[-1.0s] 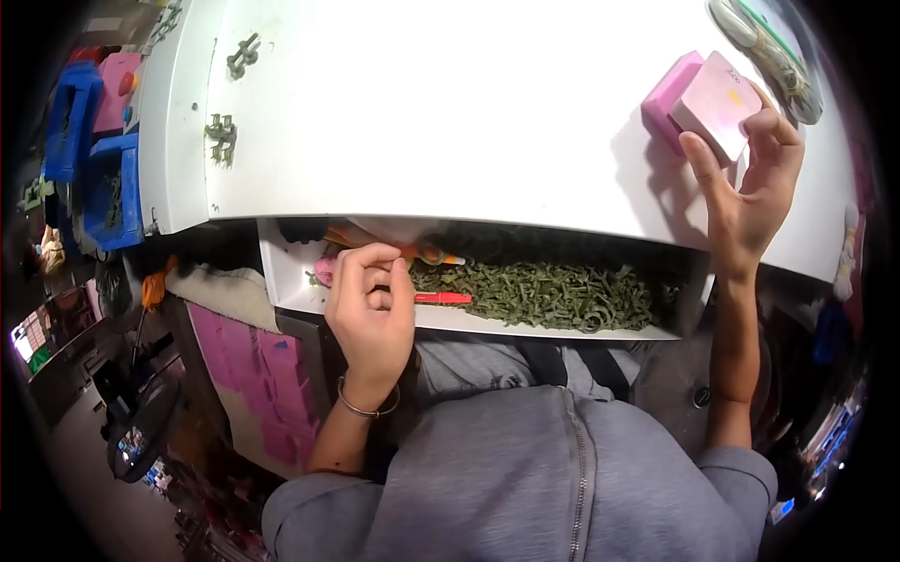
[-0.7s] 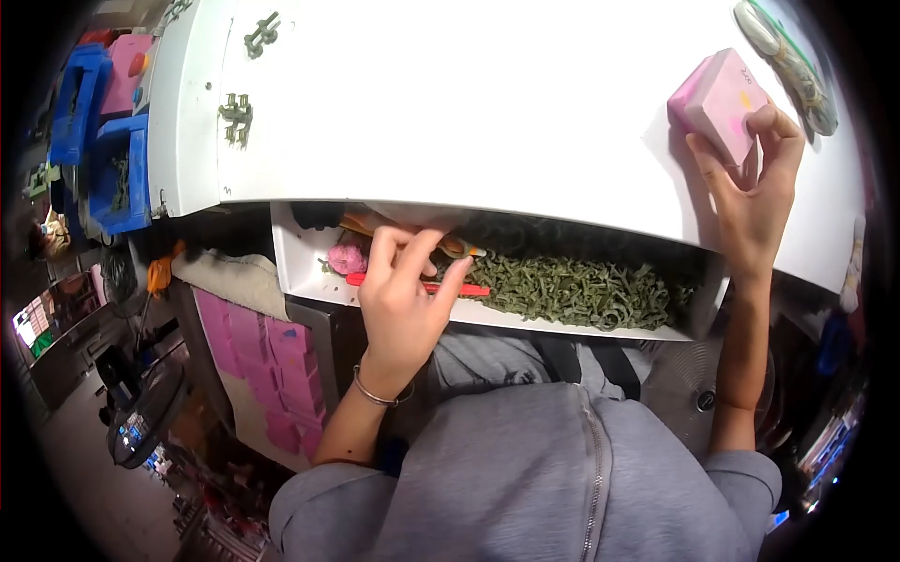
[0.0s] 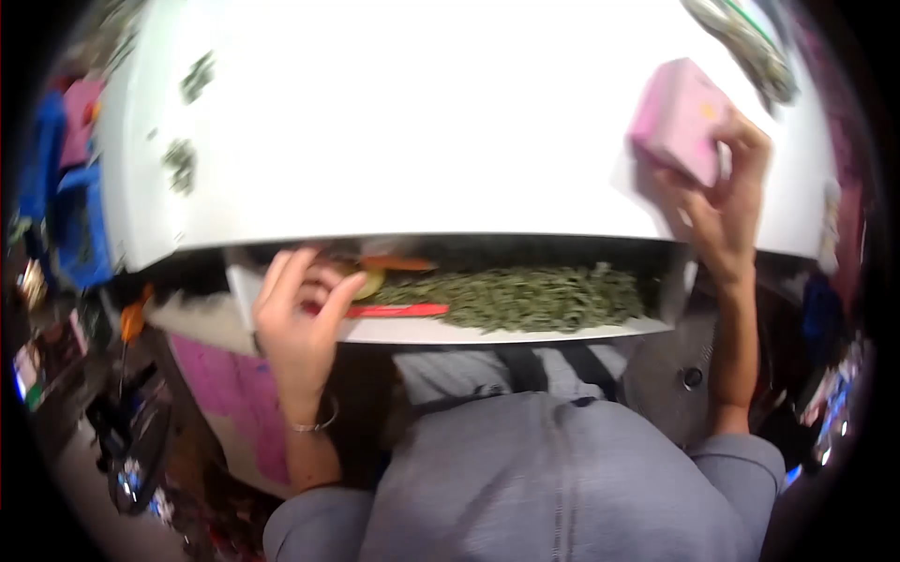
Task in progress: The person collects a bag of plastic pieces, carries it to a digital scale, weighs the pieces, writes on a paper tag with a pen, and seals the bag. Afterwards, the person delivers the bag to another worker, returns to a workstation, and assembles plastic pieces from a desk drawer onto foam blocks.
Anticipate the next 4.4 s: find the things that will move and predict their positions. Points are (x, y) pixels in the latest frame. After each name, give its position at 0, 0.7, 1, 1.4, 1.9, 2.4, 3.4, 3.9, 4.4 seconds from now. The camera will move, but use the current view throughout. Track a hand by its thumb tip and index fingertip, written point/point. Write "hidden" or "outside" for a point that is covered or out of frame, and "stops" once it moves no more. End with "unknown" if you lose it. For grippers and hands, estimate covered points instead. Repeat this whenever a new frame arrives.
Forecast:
pale pink foam block: (693, 119) (702, 123) (702, 128) (703, 135) (702, 108) (711, 82) (699, 95) stops
orange utility knife: (387, 261) (387, 261) (387, 261) (387, 261) (387, 261) (387, 261) (361, 256) (351, 258) (358, 259)
left hand: (354, 276)/(327, 258) (609, 316)/(636, 289) (611, 293)/(631, 275) (535, 268)/(559, 247) (474, 353)/(482, 344) (478, 367)/(481, 359) (365, 264)/(350, 239) (366, 264)/(340, 243) (377, 272)/(358, 251)
right hand: (662, 172)/(713, 122) (686, 173)/(719, 111) (688, 173)/(719, 111) (679, 178)/(723, 114) (696, 158)/(728, 106) (713, 131)/(731, 86) (708, 154)/(732, 107) (525, 290)/(489, 256) (580, 298)/(572, 265)

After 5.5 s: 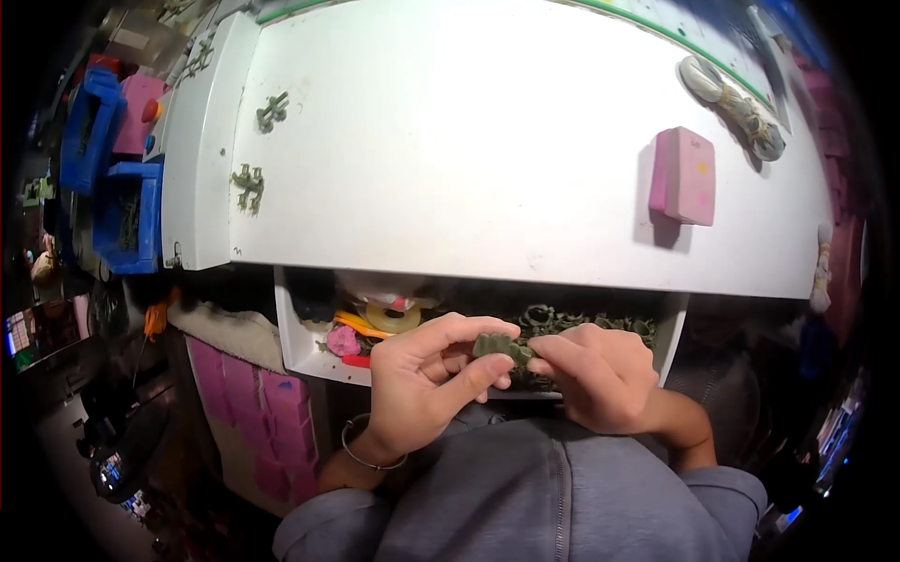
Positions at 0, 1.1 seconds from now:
green plastic piece: (501, 350) (733, 182)
left hand: (502, 363)/(509, 328) (620, 300)/(629, 254)
right hand: (536, 356)/(544, 340) (727, 214)/(750, 197)

